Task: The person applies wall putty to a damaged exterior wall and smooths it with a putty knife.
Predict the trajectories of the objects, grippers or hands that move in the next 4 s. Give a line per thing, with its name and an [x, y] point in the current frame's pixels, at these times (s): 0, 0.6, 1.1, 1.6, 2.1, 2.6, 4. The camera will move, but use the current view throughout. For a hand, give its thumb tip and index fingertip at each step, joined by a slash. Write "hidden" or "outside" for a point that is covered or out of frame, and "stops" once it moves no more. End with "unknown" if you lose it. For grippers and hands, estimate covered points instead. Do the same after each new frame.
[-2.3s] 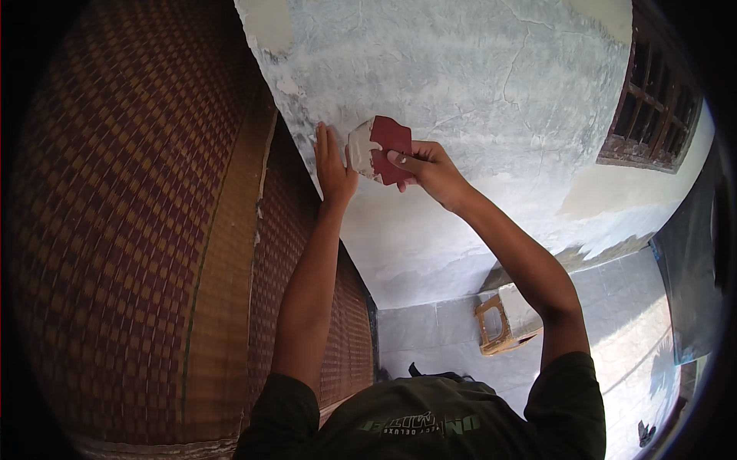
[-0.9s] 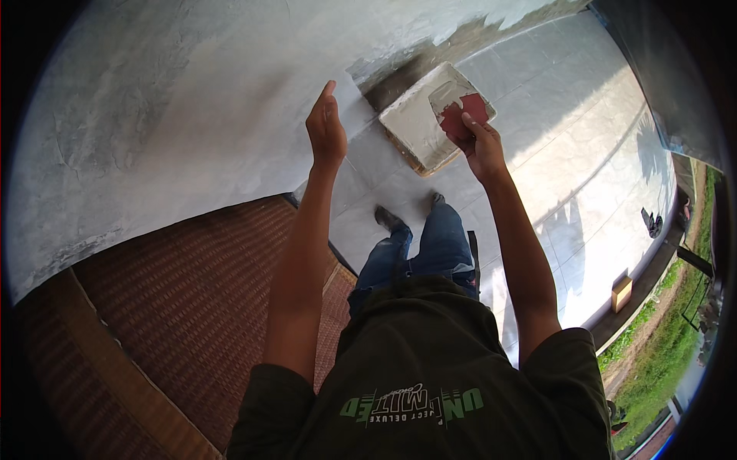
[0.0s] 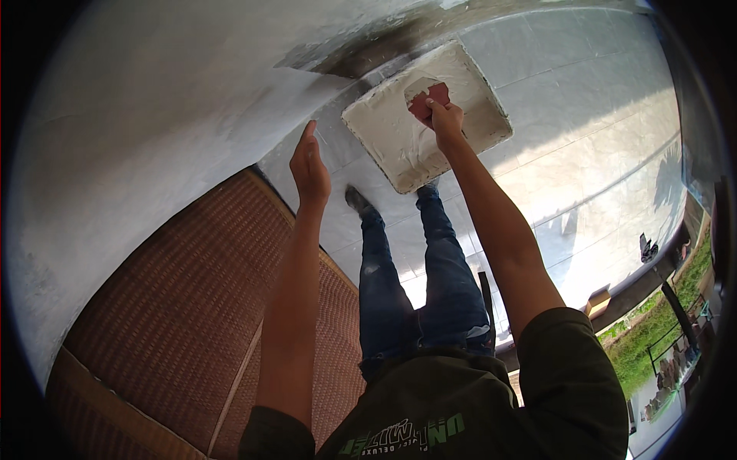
red plastic putty scraper: [426, 97] [416, 94] [412, 97] [418, 128] [250, 280] [139, 408] hidden
left hand: [309, 139]/[310, 123] [333, 151]/[332, 137] [333, 165]/[332, 152] [297, 198]/[295, 174] [177, 344]/[156, 297] [147, 426]/[122, 410] unknown
right hand: [425, 98]/[424, 104] [417, 92]/[418, 96] [412, 96]/[408, 95] [426, 137]/[415, 130] [277, 302]/[260, 273] [160, 418]/[146, 401] unknown

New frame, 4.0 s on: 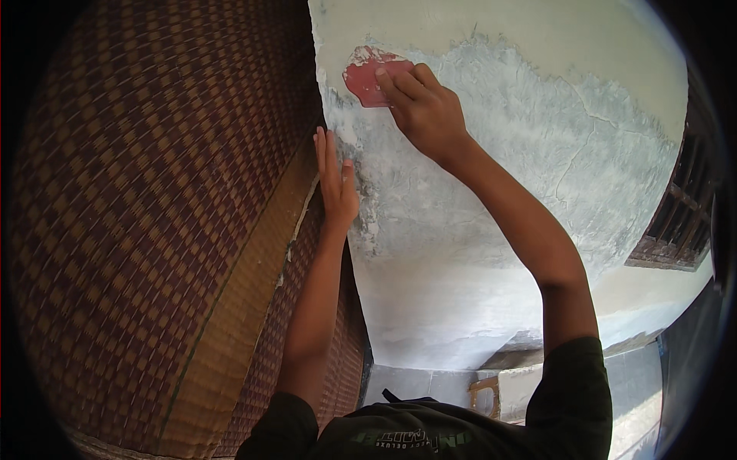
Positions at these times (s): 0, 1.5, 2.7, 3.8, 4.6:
red plastic putty scraper: [375, 78] [358, 133] [395, 81] [386, 142] [383, 60]
left hand: [348, 159]/[330, 131] [364, 154]/[334, 130] unknown
right hand: [397, 98]/[384, 72] [379, 135]/[369, 119] [408, 107]/[393, 81] [396, 154]/[375, 129] [393, 92]/[373, 62]

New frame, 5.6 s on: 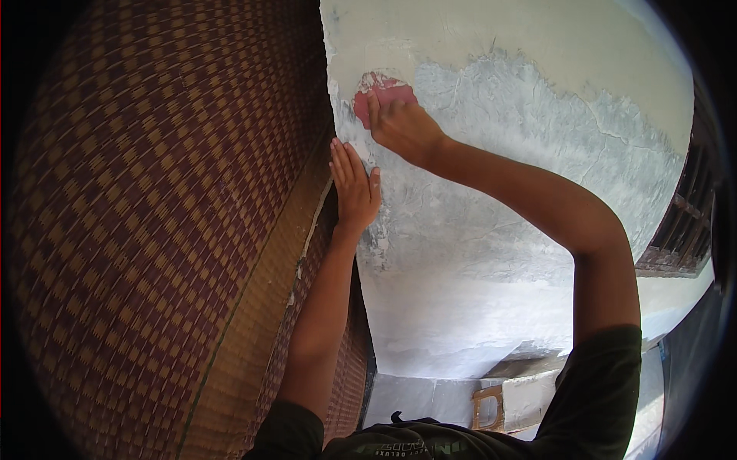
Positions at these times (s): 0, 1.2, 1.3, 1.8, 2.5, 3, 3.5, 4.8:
red plastic putty scraper: [383, 100] [366, 96] [377, 63] [396, 69] [399, 169] [405, 167] [399, 170] [392, 105]
right hand: [389, 127]/[370, 100] [384, 118]/[361, 91] [389, 93]/[367, 64] [406, 100]/[385, 69] [414, 175]/[392, 151] [418, 175]/[396, 149] [414, 176]/[395, 152] [405, 128]/[383, 101]

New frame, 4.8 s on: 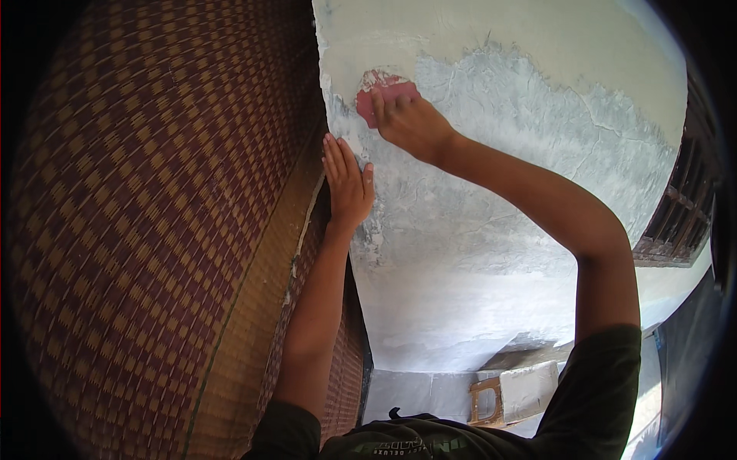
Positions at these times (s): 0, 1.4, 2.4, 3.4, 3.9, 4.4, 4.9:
red plastic putty scraper: [385, 99] [376, 73] [392, 84] [387, 105] [383, 132] [387, 149] [379, 133]
right hand: [398, 122]/[376, 96] [391, 99]/[369, 71] [401, 111]/[380, 80] [398, 123]/[377, 97] [395, 143]/[372, 120] [401, 155]/[377, 130] [397, 142]/[373, 113]

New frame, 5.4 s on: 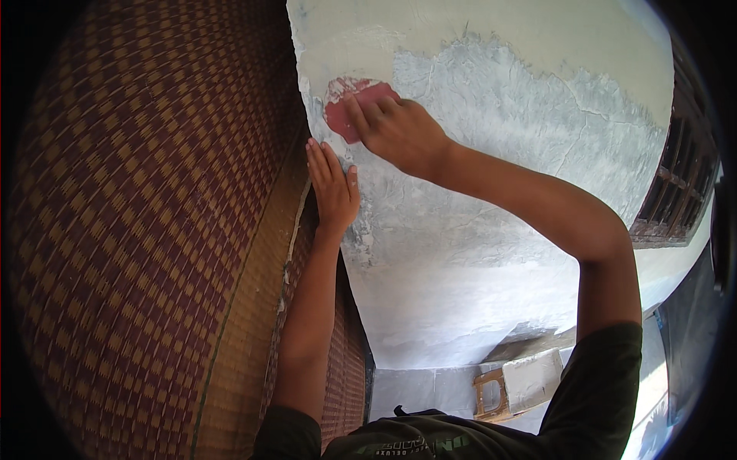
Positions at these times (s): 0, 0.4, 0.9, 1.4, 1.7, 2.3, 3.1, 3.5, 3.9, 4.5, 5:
red plastic putty scraper: [358, 108] [370, 137] [363, 130] [367, 104] [393, 130] [377, 147] [376, 110] [392, 76] [384, 62] [371, 96] [454, 291]
right hand: [378, 125]/[360, 96] [391, 147]/[366, 119] [383, 140]/[364, 112] [390, 125]/[367, 90] [409, 149]/[388, 118] [392, 157]/[371, 128] [389, 131]/[371, 103] [405, 110]/[385, 76] [402, 90]/[381, 54] [380, 119]/[362, 93] [459, 299]/[450, 302]

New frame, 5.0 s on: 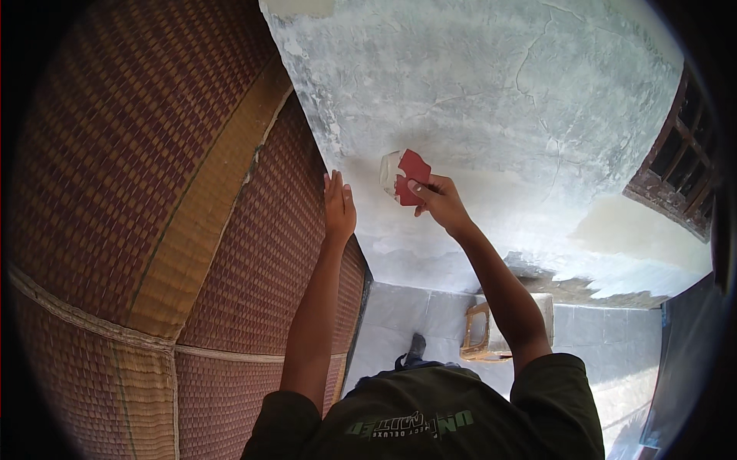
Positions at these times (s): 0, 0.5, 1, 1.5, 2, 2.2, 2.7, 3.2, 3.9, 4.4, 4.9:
red plastic putty scraper: [405, 177] [480, 317] [517, 357] [546, 335] [526, 318] [522, 313] [520, 310] [520, 316] [519, 309] [520, 311] [492, 311]
left hand: [348, 187]/[339, 171] [424, 277]/[421, 256] [504, 310]/[501, 296] [529, 315]/[524, 306] [519, 312]/[517, 307] [513, 314]/[511, 310] [512, 316]/[509, 311] unknown
right hand: [409, 185]/[403, 189] [490, 322]/[481, 317] [523, 361]/[518, 356] [550, 337]/[543, 337] [527, 317]/[524, 319] [523, 311]/[521, 314] [522, 310]/[519, 311] [520, 316]/[518, 318] [521, 311]/[518, 308] [526, 316]/[518, 312] [501, 320]/[490, 311]

